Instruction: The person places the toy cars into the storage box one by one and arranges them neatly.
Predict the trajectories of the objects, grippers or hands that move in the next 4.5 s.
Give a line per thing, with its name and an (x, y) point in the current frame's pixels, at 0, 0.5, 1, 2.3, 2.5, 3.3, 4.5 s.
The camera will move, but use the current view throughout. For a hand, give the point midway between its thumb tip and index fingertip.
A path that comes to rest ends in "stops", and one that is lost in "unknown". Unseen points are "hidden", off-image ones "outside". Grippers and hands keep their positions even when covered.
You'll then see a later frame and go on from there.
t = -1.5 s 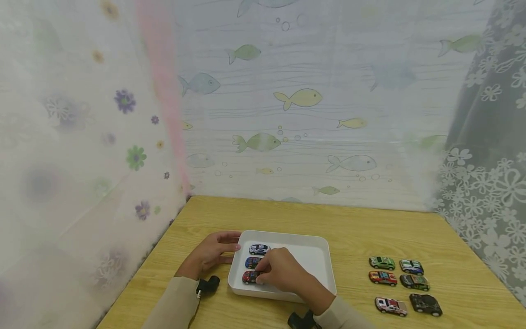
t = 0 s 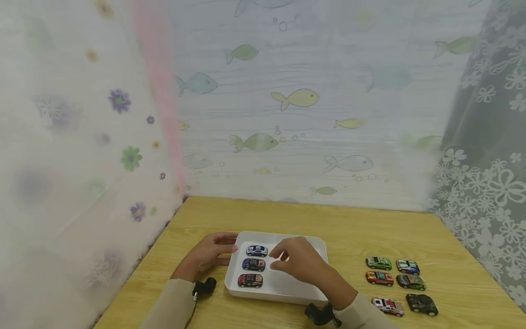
green toy car: (379, 263) (379, 263) (379, 263) (379, 263) (378, 263) (377, 263) (365, 262)
right hand: (268, 262) (295, 252) (327, 242) (376, 257) (377, 260) (375, 262) (364, 262)

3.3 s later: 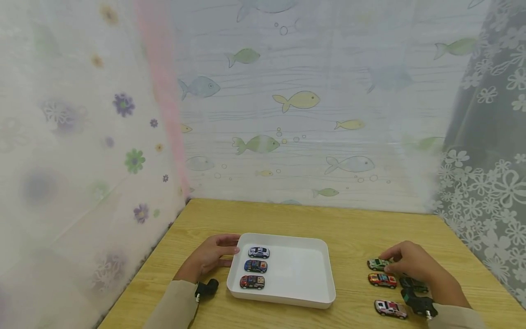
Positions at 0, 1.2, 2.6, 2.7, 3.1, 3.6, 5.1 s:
green toy car: (380, 265) (368, 264) (343, 242) (340, 241) (328, 240) (316, 242) (291, 254)
right hand: (378, 264) (367, 264) (342, 244) (339, 243) (327, 242) (316, 243) (291, 255)

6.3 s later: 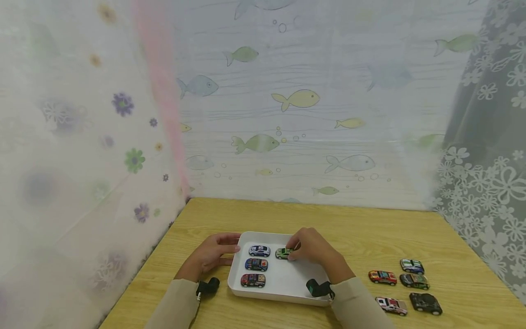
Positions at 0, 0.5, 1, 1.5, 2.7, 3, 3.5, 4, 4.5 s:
right hand: (285, 255) (288, 251) (304, 249) (331, 253) (388, 277) (388, 280) (387, 279) (382, 278) (375, 277)

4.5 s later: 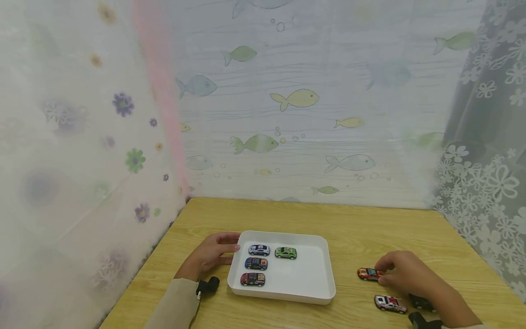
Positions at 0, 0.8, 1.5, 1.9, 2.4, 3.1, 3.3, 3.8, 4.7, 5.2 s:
red and orange toy car: (371, 274) (359, 268) (340, 253) (327, 247) (312, 245) (300, 255) (298, 257) (293, 264) (285, 266) (285, 266)
right hand: (373, 276) (361, 272) (343, 258) (329, 251) (316, 248) (302, 258) (301, 260) (296, 267) (287, 269) (288, 269)

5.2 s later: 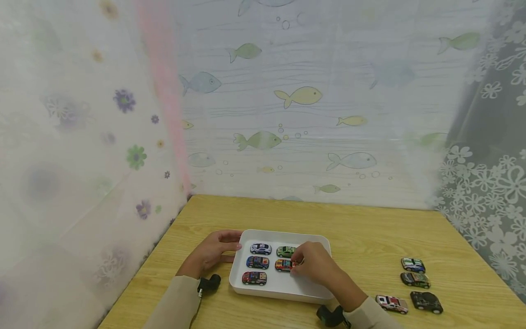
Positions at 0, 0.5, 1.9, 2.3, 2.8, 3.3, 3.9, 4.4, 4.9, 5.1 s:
white and red toy car: (392, 303) (392, 303) (392, 303) (392, 303) (394, 306) (389, 302) (384, 297) (374, 283) (358, 270) (352, 266)
right hand: (289, 268) (293, 264) (381, 288) (390, 299) (393, 307) (384, 302) (379, 296) (369, 284) (355, 272) (348, 267)

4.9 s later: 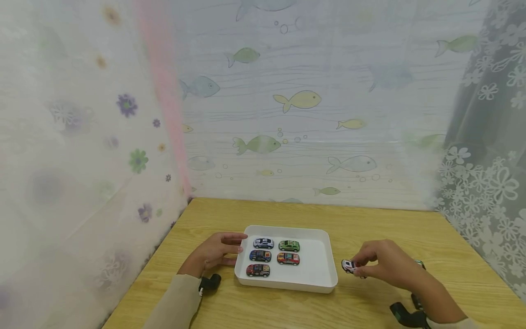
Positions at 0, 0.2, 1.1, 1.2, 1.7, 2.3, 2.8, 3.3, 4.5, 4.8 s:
white and red toy car: (353, 268) (346, 263) (320, 247) (317, 245) (308, 247) (295, 258) (289, 267) (287, 271) stops
right hand: (349, 270) (342, 264) (317, 248) (314, 247) (304, 248) (294, 258) (286, 266) (283, 269) (298, 257) (318, 254)

